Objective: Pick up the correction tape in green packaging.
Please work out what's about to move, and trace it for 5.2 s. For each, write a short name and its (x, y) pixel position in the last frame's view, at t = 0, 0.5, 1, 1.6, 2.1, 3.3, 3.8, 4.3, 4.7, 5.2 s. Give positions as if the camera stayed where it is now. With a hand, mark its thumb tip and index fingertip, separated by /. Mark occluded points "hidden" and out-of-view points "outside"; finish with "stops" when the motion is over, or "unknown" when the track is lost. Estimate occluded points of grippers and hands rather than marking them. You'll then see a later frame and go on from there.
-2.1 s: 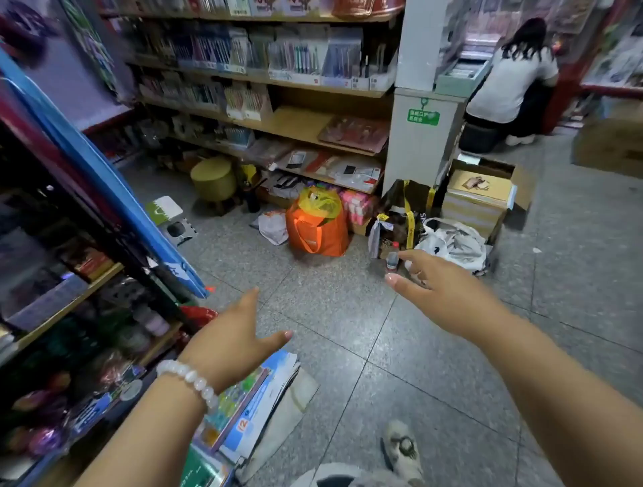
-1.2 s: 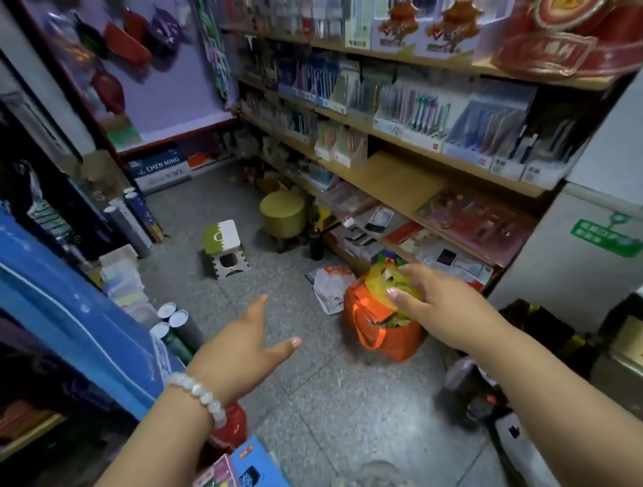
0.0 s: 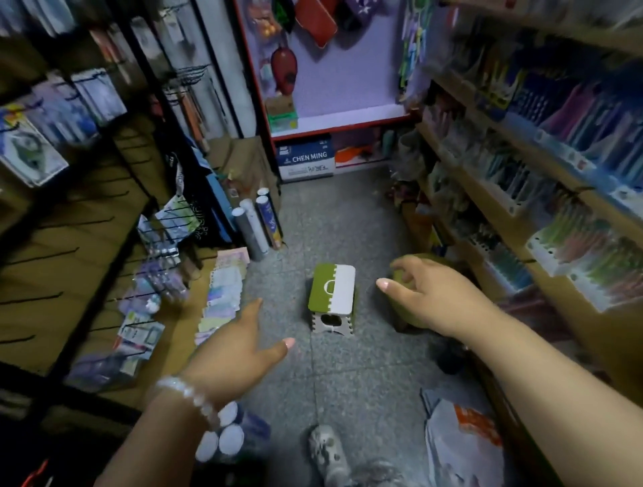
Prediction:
left hand: (294, 332)/(259, 287) (230, 215)/(210, 197) (214, 174)/(193, 161) (165, 188)/(152, 188) (157, 194)/(142, 199) (201, 299)/(177, 322) (216, 333)/(201, 349) (235, 323)/(217, 343) (229, 330)/(214, 351) (224, 351)/(215, 371)
right hand: (376, 276)/(388, 259) (282, 173)/(294, 173) (243, 132)/(252, 136) (189, 152)/(197, 155) (165, 176)/(169, 181) (194, 298)/(175, 304) (195, 307)/(183, 309) (208, 308)/(199, 310) (204, 323)/(213, 313) (196, 356)/(206, 346)

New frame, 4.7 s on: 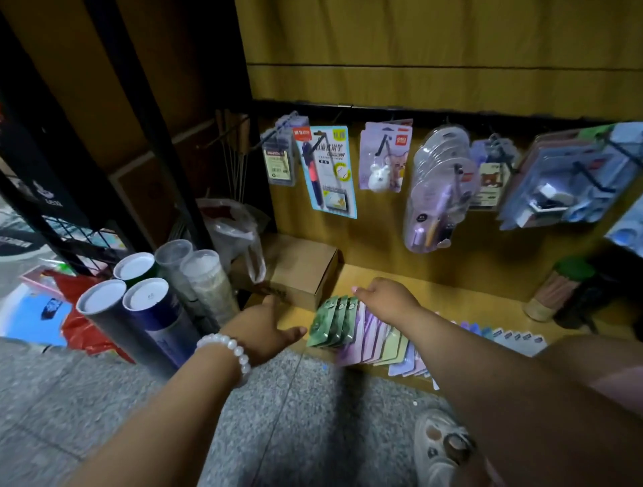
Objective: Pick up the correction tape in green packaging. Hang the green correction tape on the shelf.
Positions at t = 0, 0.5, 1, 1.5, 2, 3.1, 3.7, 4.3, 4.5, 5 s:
green correction tape pack with panda: (323, 322) (323, 322) (320, 327) (316, 326) (304, 334) (276, 335) (261, 304) (200, 243) (187, 218) (153, 151)
green correction tape pack: (339, 321) (339, 321) (337, 333) (335, 331) (329, 345) hidden hidden hidden hidden (117, 164)
green correction tape pack: (351, 320) (351, 320) (351, 320) (351, 320) (339, 315) (327, 316) (303, 306) (243, 231) (230, 194) (184, 94)
left hand: (305, 323)/(277, 293) (303, 326)/(284, 312) (300, 332)/(287, 322) (302, 317)/(281, 315) (310, 327)/(316, 328) (279, 332)/(283, 328) (285, 302)/(286, 297) (211, 230)/(236, 233) (197, 215)/(227, 214) (149, 150)/(194, 158)
right hand: (353, 284)/(375, 303) (336, 293)/(350, 309) (327, 302)/(342, 309) (331, 307)/(339, 306) (327, 299)/(331, 308) (335, 292)/(333, 294) (310, 266)/(314, 273) (247, 238)/(253, 242) (240, 203)/(244, 213) (226, 119)/(219, 119)

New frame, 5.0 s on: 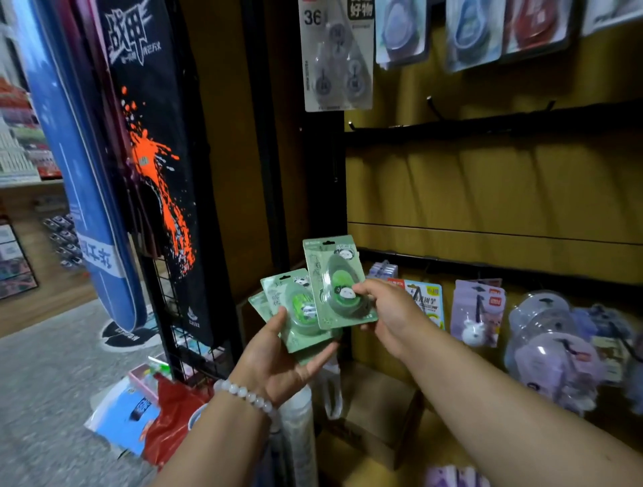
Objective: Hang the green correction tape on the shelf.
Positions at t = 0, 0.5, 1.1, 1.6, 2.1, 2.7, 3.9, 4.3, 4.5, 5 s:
green correction tape pack with panda: (297, 309) (289, 281) (283, 281) (278, 290) (295, 307) (299, 164) (308, 167) (308, 167) hidden hidden
green correction tape pack: (271, 317) (249, 277) (241, 275) (234, 284) (248, 297) (260, 293) (275, 303) (294, 229) (296, 178) (295, 169)
green correction tape pack: (339, 282) (306, 163) (304, 168) (315, 168) (308, 174) (308, 174) (308, 174) (308, 174) hidden hidden
left hand: (292, 306)/(323, 314) (279, 275)/(302, 277) (272, 274)/(291, 275) (269, 285)/(289, 288) (285, 301)/(300, 301) (264, 295)/(277, 291) (270, 296)/(287, 299) (259, 301)/(267, 311) (261, 306)/(266, 316) (264, 309)/(270, 320)
right hand: (351, 286)/(347, 286) (309, 174)/(314, 172) (305, 177)/(321, 179) (315, 187)/(338, 201) (295, 307)/(304, 305) (295, 154)/(307, 157) (284, 295)/(292, 305) (297, 228)/(309, 240) (300, 175)/(314, 188) (300, 165)/(312, 178)

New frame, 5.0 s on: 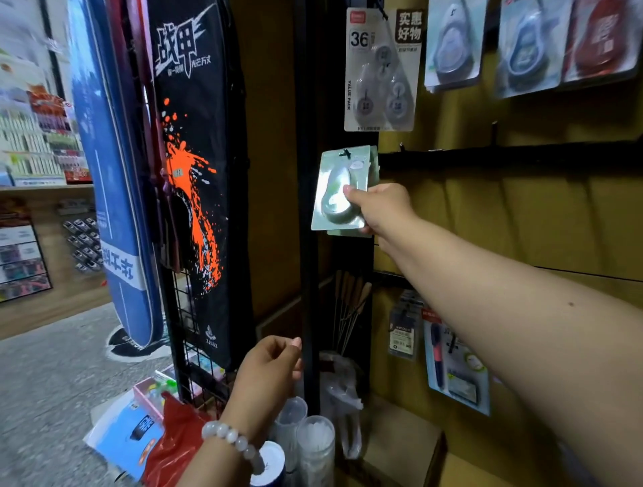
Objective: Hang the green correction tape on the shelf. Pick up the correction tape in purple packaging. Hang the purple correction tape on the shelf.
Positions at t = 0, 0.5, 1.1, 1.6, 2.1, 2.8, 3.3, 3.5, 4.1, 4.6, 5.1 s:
left hand: (297, 339)/(303, 352) (304, 343)/(309, 357) (312, 348)/(315, 363) (369, 425)/(362, 436) outside outside outside outside outside outside outside
right hand: (345, 185)/(356, 200) (346, 193)/(356, 204) (352, 201)/(367, 210) (408, 391)/(419, 413) outside outside outside outside outside outside outside

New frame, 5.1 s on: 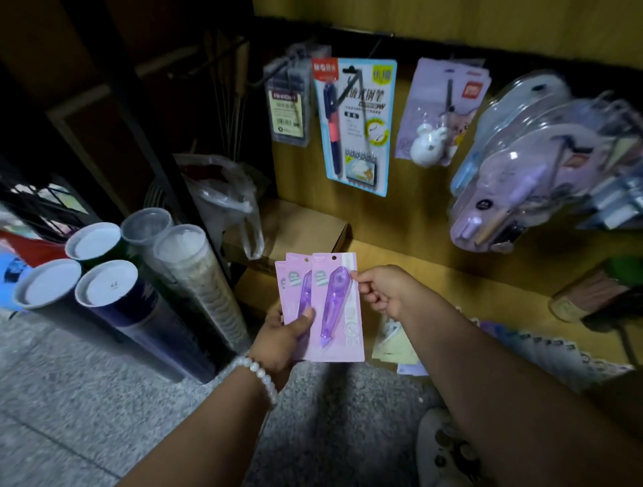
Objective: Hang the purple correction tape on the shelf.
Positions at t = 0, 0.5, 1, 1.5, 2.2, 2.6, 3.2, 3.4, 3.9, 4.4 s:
purple correction tape pack: (300, 301) (278, 260) (191, 181) outside outside outside outside hidden outside outside
purple correction tape pack: (282, 288) (256, 254) (130, 171) outside outside outside (46, 55) (72, 46) (82, 56) (93, 56)
purple correction tape pack: (337, 306) (332, 275) (298, 211) hidden outside outside outside hidden hidden hidden
left hand: (315, 311)/(310, 304) (311, 272)/(318, 257) (231, 184)/(247, 182) (103, 21)/(141, 39) (83, 13)/(127, 43) (101, 32)/(149, 61) (80, 41)/(130, 82) (102, 52)/(143, 90) (109, 64)/(140, 97) (89, 73)/(129, 85)
right hand: (350, 277)/(360, 285) (320, 251)/(319, 256) (300, 190)/(290, 183) outside outside outside/(174, 33) outside outside outside outside

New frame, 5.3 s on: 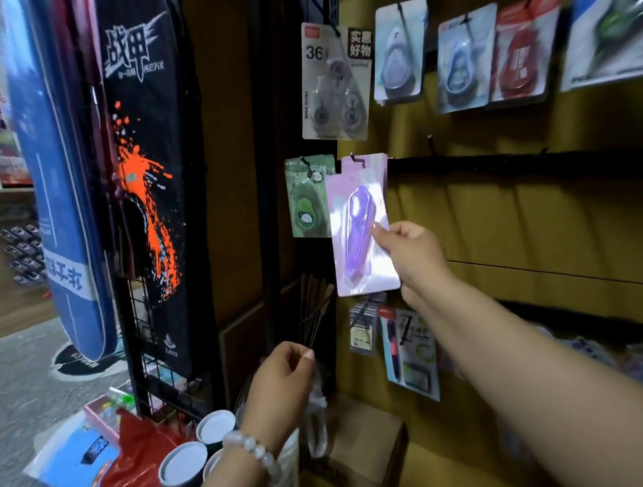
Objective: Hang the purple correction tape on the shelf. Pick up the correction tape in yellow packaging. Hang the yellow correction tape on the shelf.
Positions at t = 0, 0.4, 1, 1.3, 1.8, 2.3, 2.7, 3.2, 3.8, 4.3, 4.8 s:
purple correction tape pack: (361, 233) (358, 205) (360, 204) (361, 208) (367, 208) stops
yellow correction tape pack: hidden hidden hidden outside outside outside outside outside outside (419, 466) (434, 382)
yellow correction tape pack: hidden hidden hidden hidden outside outside outside outside (439, 482) (405, 441) (361, 388)
left hand: (307, 350)/(314, 360) (316, 351)/(317, 358) (320, 350)/(321, 355) (336, 366)/(334, 369) (382, 462)/(368, 451) outside outside outside outside (373, 444)/(394, 457) (362, 361)/(379, 373)
right hand: (368, 223)/(379, 236) (364, 196)/(377, 213) (372, 208)/(378, 224) (372, 258)/(373, 276) (423, 425)/(442, 455) outside outside outside outside (418, 462)/(419, 470) (429, 362)/(448, 383)

